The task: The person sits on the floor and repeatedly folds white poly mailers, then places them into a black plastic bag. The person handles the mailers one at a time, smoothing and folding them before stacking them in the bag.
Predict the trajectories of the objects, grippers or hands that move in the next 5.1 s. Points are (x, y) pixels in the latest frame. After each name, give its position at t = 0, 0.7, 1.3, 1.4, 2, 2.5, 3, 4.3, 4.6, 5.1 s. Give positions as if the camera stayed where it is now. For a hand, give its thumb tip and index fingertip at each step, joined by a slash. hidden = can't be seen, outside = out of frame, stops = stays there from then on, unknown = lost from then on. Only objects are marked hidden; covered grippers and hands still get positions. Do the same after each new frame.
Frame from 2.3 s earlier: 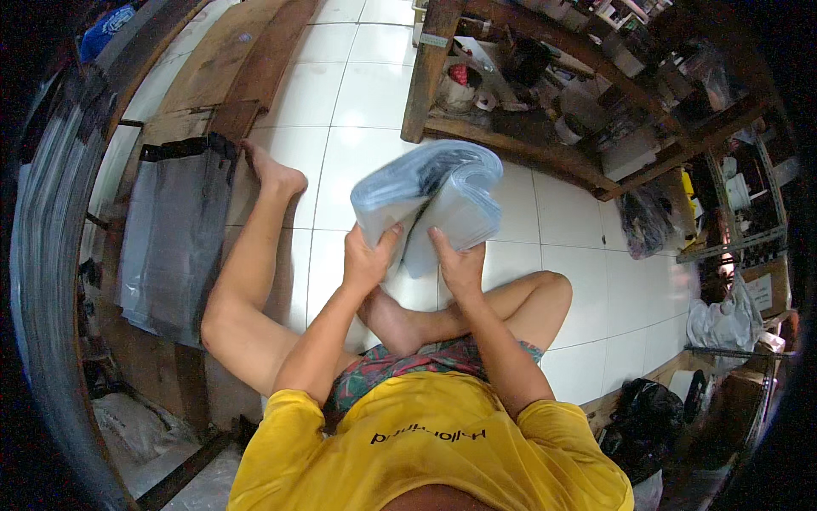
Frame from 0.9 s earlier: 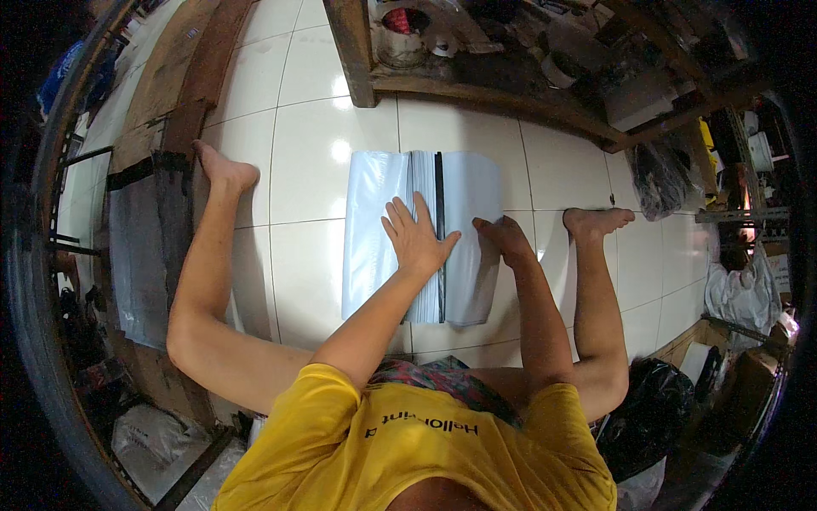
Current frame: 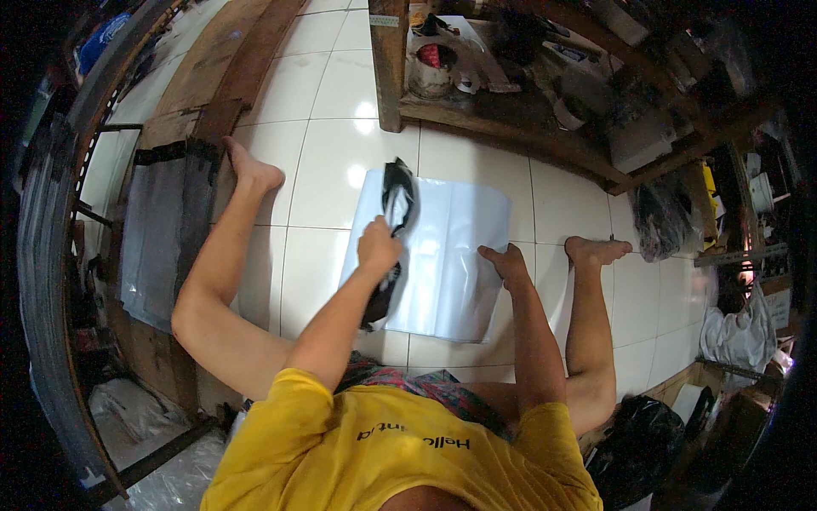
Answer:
stack of white poly mailers: (431, 258) (412, 251) (421, 250) (416, 249) stops
left hand: (393, 240)/(380, 223) (338, 240)/(326, 234) (344, 243)/(326, 235) (342, 244)/(325, 235) (338, 244)/(333, 241) (346, 236)/(332, 211) (439, 330)/(454, 300) (458, 327)/(472, 296) stops
right hand: (481, 250)/(491, 245) (489, 252)/(510, 241) (498, 252)/(530, 235) (494, 251)/(527, 227) (445, 269)/(467, 234) (464, 257)/(480, 230) (484, 266)/(507, 267) (490, 268)/(506, 255) (491, 268)/(513, 265) (492, 265)/(501, 259)

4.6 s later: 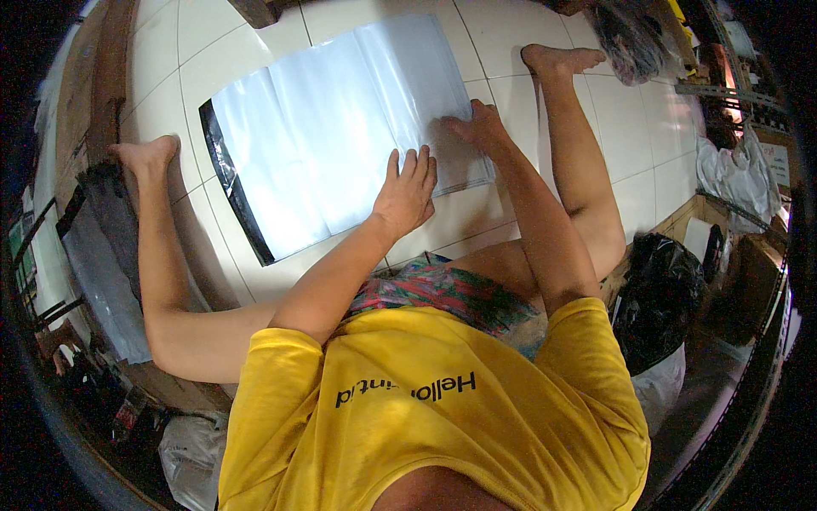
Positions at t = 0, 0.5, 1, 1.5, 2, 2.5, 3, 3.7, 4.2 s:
stack of white poly mailers: (347, 133) (340, 135) (346, 135) (345, 133) (335, 136) (326, 145) stops
left hand: (428, 202)/(429, 159) (430, 204)/(430, 163) (435, 202)/(434, 162) (424, 116)/(411, 78) (404, 109)/(392, 87) (316, 92)/(280, 72) (272, 118)/(242, 96) (226, 134)/(218, 135) (232, 136)/(223, 139)
right hand: (440, 121)/(466, 109) (439, 118)/(449, 108) (445, 118)/(458, 107) (451, 122)/(471, 96) (387, 64)/(391, 28) (390, 70)/(389, 32) (395, 66)/(392, 30) (398, 62)/(394, 28) (399, 60)/(394, 29)

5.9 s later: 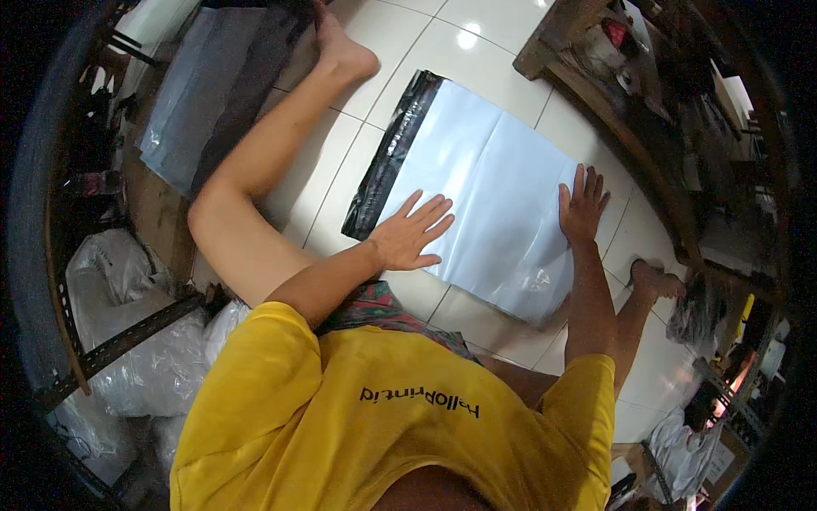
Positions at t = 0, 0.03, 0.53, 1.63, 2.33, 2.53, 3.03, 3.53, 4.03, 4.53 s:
stack of white poly mailers: (468, 194) (469, 194) (482, 195) (496, 187) (488, 191) (488, 190) (490, 192) (494, 189) stops
left hand: (437, 255)/(448, 210) (438, 256)/(450, 212) (437, 276)/(448, 258) (433, 244)/(436, 237) (384, 223)/(406, 205) (374, 217)/(389, 201) (360, 212)/(376, 198) (374, 185)/(376, 166) stops
right hand: (563, 187)/(583, 165) (563, 188)/(584, 165) (472, 290)/(471, 270) (489, 275)/(489, 265) (525, 303)/(523, 280) (536, 307)/(534, 284) (545, 315)/(544, 291) (555, 290)/(564, 277) (538, 298)/(573, 277) (546, 314)/(566, 299)

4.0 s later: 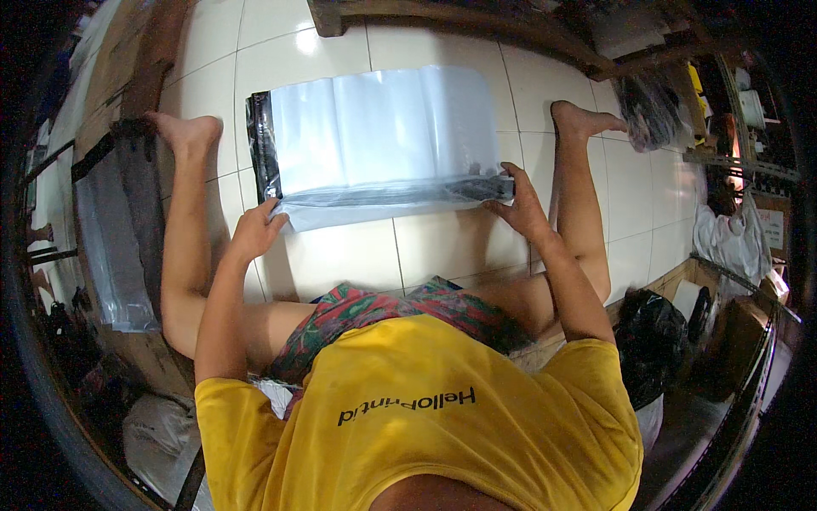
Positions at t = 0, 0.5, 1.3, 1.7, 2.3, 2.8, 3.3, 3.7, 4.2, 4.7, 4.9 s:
stack of white poly mailers: (379, 147) (381, 149) (377, 158) (381, 163) (380, 160) (379, 160) (381, 157) (376, 156) (380, 160) stops
left hand: (284, 217)/(275, 202) (283, 215)/(275, 202) (287, 248)/(284, 218) (433, 250)/(431, 199) (461, 223)/(460, 199) (441, 213)/(444, 198) (432, 225)/(440, 200) (432, 229)/(442, 203) (450, 236)/(462, 212) (459, 246)/(468, 218) (442, 236)/(445, 205)
right hand: (488, 203)/(503, 163) (507, 211)/(515, 186) (498, 225)/(495, 214) (491, 219)/(493, 205) (485, 207)/(480, 204) (473, 162)/(455, 161) (486, 138)/(462, 142) (473, 156)/(471, 140) (483, 164)/(486, 149) (487, 171)/(487, 170) (482, 166)/(489, 161)

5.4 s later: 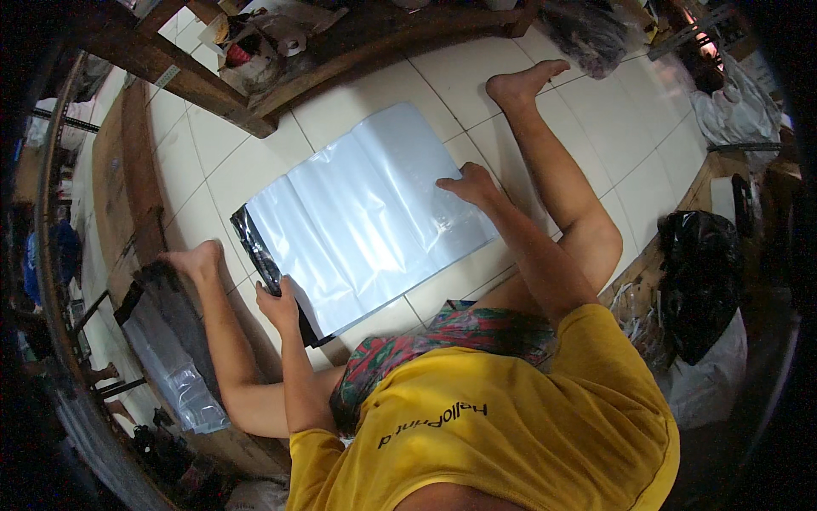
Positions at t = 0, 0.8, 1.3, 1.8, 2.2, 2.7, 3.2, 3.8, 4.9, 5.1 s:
stack of white poly mailers: (365, 221) (366, 221) (366, 222) (360, 223) (361, 224) (351, 231) (349, 231) (361, 220) (349, 229) (346, 227)
left hand: (283, 277)/(258, 280) (277, 278)/(277, 280) (284, 275)/(277, 280) (291, 271)/(289, 275) (290, 272)/(292, 272) (283, 282)/(283, 281) (291, 291)/(287, 286) (297, 279)/(291, 277) (308, 315)/(304, 307) (298, 311)/(298, 305)
right hand: (436, 185)/(463, 173) (442, 187)/(463, 177) (447, 183)/(462, 180) (454, 176)/(466, 165) (461, 169)/(465, 167) (447, 183)/(450, 171) (429, 190)/(439, 178) (448, 170)/(455, 157) (409, 287)/(390, 275) (408, 284)/(393, 274)

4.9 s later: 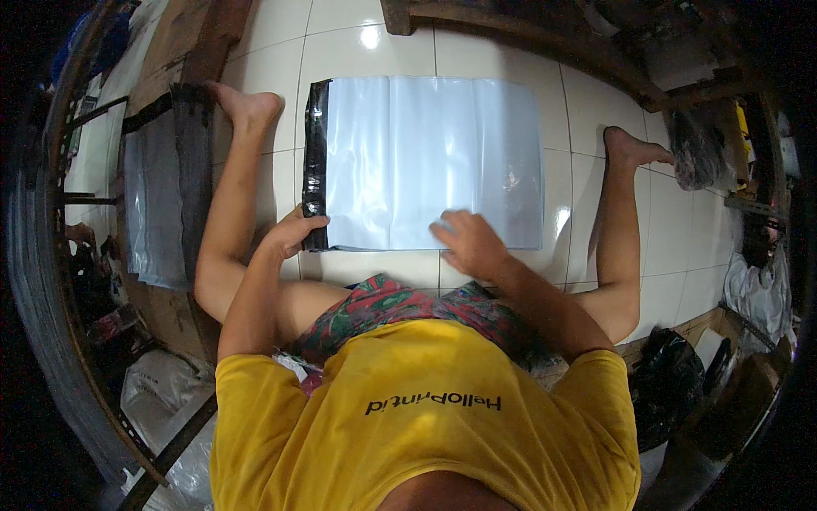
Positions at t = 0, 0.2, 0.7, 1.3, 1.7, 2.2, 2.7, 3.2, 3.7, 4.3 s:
stack of white poly mailers: (423, 164) (421, 160) (426, 156) (427, 151) (427, 147) (432, 150) (428, 139) (423, 143) (422, 133) (423, 108)
left hand: (330, 220)/(327, 210) (322, 211)/(323, 205) (361, 216)/(347, 182) (375, 225)/(374, 214) (336, 208)/(333, 193) (342, 197)/(338, 175) (377, 205)/(374, 181) (389, 193)/(388, 154) (400, 174)/(399, 148) (420, 120)/(416, 87)
right hand: (446, 249)/(436, 228) (445, 246)/(437, 229) (451, 233)/(446, 224) (523, 225)/(518, 214) (535, 196)/(537, 185) (511, 219)/(505, 188) (534, 206)/(531, 179) (538, 170)/(550, 156) (518, 185)/(512, 145) (474, 140)/(463, 94)

